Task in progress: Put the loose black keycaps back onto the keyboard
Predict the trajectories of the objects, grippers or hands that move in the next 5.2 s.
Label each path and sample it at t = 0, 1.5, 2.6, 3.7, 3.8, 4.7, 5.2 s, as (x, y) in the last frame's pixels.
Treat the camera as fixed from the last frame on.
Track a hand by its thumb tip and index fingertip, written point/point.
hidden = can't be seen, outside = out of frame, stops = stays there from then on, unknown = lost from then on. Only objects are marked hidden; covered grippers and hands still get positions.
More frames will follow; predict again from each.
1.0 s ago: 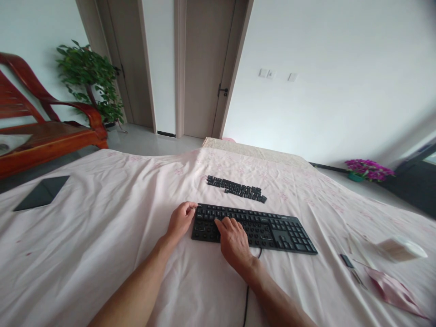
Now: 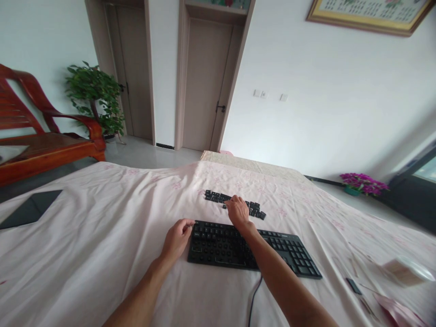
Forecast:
black keycap: (225, 206) (221, 215) (222, 232) (218, 235) (218, 236) hidden hidden
right hand: (228, 205)/(226, 205) (223, 215)/(221, 214) (224, 232)/(221, 229) (221, 239)/(220, 243) (221, 239)/(221, 244) (231, 223)/(224, 220) (230, 205)/(229, 208)

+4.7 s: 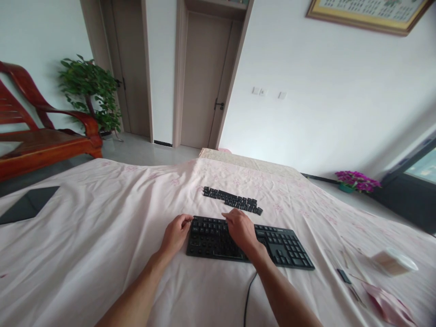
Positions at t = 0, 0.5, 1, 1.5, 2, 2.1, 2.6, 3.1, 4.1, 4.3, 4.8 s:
black keycap: (226, 203) (226, 203) (224, 205) (221, 212) (223, 219) (223, 225) (222, 232) (221, 233) hidden hidden hidden
right hand: (229, 217)/(222, 215) (228, 200)/(227, 204) (226, 204)/(225, 205) (223, 212)/(221, 210) (225, 218)/(222, 217) (227, 226)/(222, 224) (224, 234)/(220, 231) (224, 234)/(221, 235) (238, 228)/(225, 223) (244, 215)/(235, 210) (233, 203)/(230, 203)

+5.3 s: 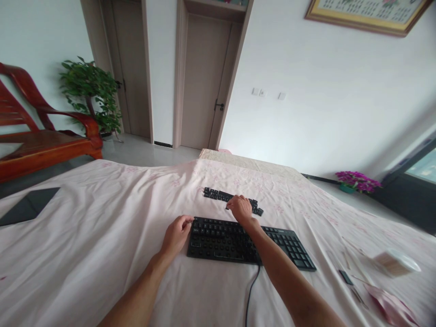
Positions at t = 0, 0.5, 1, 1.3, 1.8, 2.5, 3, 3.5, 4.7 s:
black keycap: (227, 209) (224, 212) (228, 226) (228, 234) (227, 234) hidden hidden hidden hidden
black keycap: (234, 206) (234, 206) (234, 206) (234, 206) (234, 206) (234, 206) (234, 206) (234, 207) (232, 224)
right hand: (230, 205)/(228, 207) (225, 212)/(223, 210) (231, 227)/(227, 223) (230, 236)/(227, 234) (229, 236)/(228, 237) (234, 242)/(225, 233) (240, 206)/(236, 205) (235, 206)/(234, 207) (235, 224)/(232, 223)

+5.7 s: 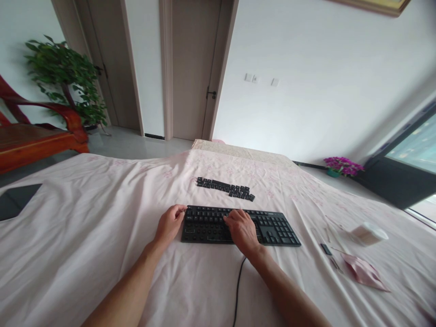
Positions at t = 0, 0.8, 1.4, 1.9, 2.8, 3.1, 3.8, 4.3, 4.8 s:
black keycap: (230, 194) (230, 194) (230, 195) (225, 201) (232, 218) (231, 221) (230, 220) (229, 220) hidden
right hand: (228, 221)/(224, 222) (238, 197)/(232, 194) (232, 194)/(230, 196) (227, 199)/(225, 199) (234, 219)/(231, 216) (233, 221)/(229, 219) (231, 221)/(230, 224) (235, 226)/(227, 223) (246, 221)/(233, 213)

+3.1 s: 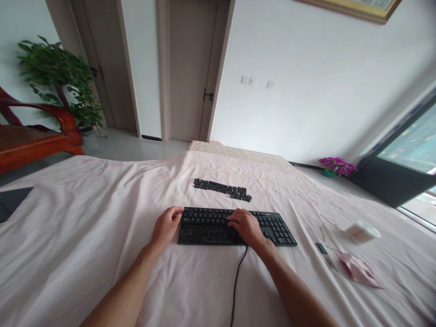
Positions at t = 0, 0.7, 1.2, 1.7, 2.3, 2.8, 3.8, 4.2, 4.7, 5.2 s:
black keycap: (232, 196) (232, 196) (232, 196) (232, 196) (232, 196) (232, 195) (234, 208) (233, 222) stops
right hand: (229, 222)/(226, 220) (228, 222)/(226, 225) (232, 227)/(224, 224) (243, 222)/(230, 214) (241, 197)/(236, 195) (233, 195)/(231, 197) (235, 209)/(231, 206) (234, 222)/(231, 220) (232, 223)/(232, 225) (236, 225)/(231, 224)

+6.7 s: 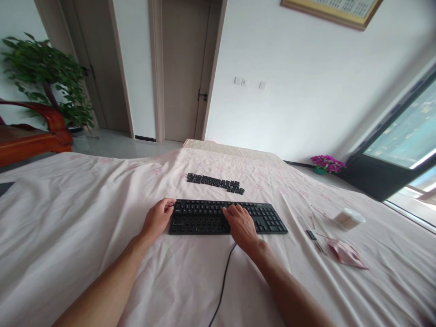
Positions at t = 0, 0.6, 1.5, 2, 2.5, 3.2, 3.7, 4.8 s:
black keycap: (228, 190) (228, 190) (227, 191) (224, 193) (230, 200) (229, 209) (229, 210) hidden
right hand: (231, 219)/(222, 211) (236, 202)/(229, 198) (229, 190)/(228, 191) (225, 195)/(223, 193) (232, 200)/(228, 199) (230, 212)/(229, 214) (230, 212)/(230, 216) (235, 219)/(228, 215)

